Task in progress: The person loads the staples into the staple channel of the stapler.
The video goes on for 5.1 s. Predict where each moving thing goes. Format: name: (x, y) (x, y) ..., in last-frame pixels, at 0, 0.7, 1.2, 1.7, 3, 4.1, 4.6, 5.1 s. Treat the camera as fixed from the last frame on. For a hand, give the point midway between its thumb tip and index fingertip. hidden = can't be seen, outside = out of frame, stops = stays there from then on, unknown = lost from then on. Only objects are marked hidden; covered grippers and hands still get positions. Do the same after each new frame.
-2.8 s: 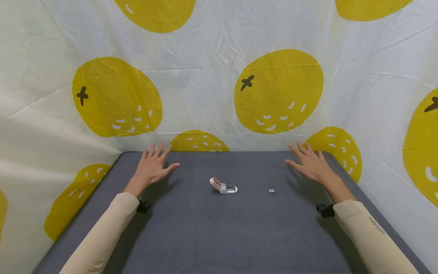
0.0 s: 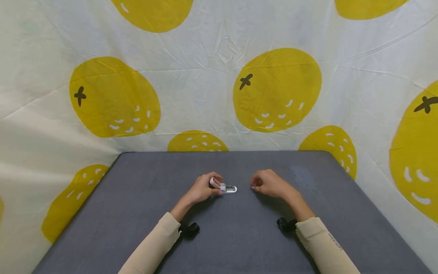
strip of metal staples: (253, 187) (238, 183) (230, 182) (229, 184) (227, 185) hidden hidden hidden
right hand: (258, 189) (243, 184) (234, 182) (232, 185) (231, 185) stops

